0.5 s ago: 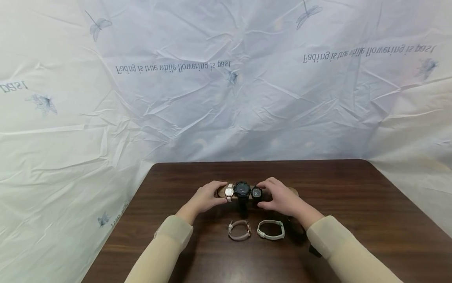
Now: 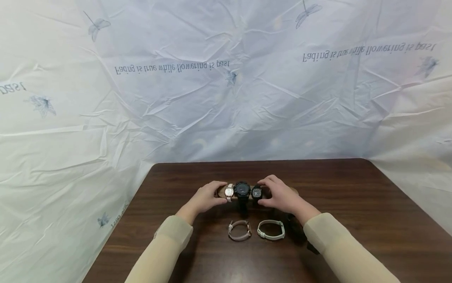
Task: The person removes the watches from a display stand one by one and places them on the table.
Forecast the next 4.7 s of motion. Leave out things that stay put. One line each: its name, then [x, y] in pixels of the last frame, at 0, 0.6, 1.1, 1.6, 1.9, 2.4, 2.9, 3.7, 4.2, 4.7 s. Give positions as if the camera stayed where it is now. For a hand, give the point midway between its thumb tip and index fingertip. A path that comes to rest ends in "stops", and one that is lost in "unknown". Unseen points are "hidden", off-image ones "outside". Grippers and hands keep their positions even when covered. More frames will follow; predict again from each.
black square-faced watch: [257, 193] [258, 193] [257, 193] [258, 193] [261, 192] [266, 192] [272, 192] [277, 192] [282, 192] [286, 192]
right hand: [260, 194] [259, 194] [259, 194] [258, 195] [261, 195] [266, 195] [272, 195] [278, 195] [282, 195] [287, 195]

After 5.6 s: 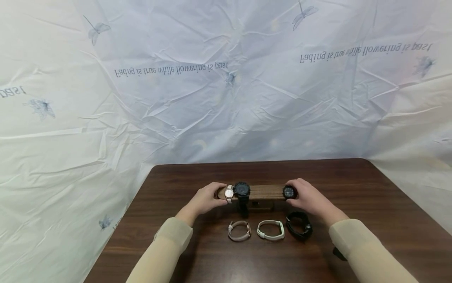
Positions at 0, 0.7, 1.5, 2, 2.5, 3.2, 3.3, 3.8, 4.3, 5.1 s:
black square-faced watch: [289, 193] [298, 191] [287, 186] [272, 192] [255, 197] [241, 203] [240, 204] [232, 212] [225, 218] [216, 226]
right hand: [289, 195] [299, 194] [287, 189] [270, 196] [252, 201] [238, 206] [237, 208] [229, 217] [222, 222] [214, 231]

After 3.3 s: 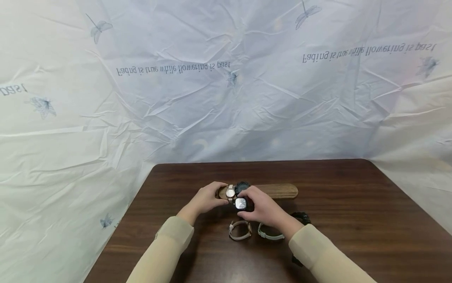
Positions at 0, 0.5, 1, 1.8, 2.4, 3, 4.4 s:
black square-faced watch: [242, 204] [233, 212] [226, 218] [217, 226] [220, 230] [218, 232] [214, 235]
right hand: [239, 208] [231, 217] [223, 222] [215, 230] [221, 232] stops

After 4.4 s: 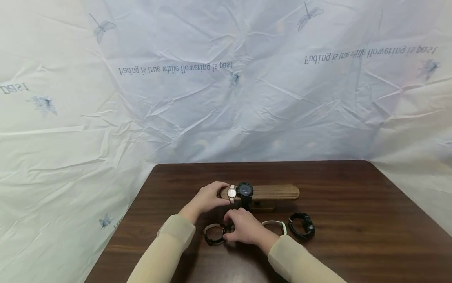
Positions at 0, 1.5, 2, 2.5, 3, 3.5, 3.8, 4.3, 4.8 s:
right hand: [225, 233] [247, 206] [266, 196] [276, 191] [277, 191] [276, 195] stops

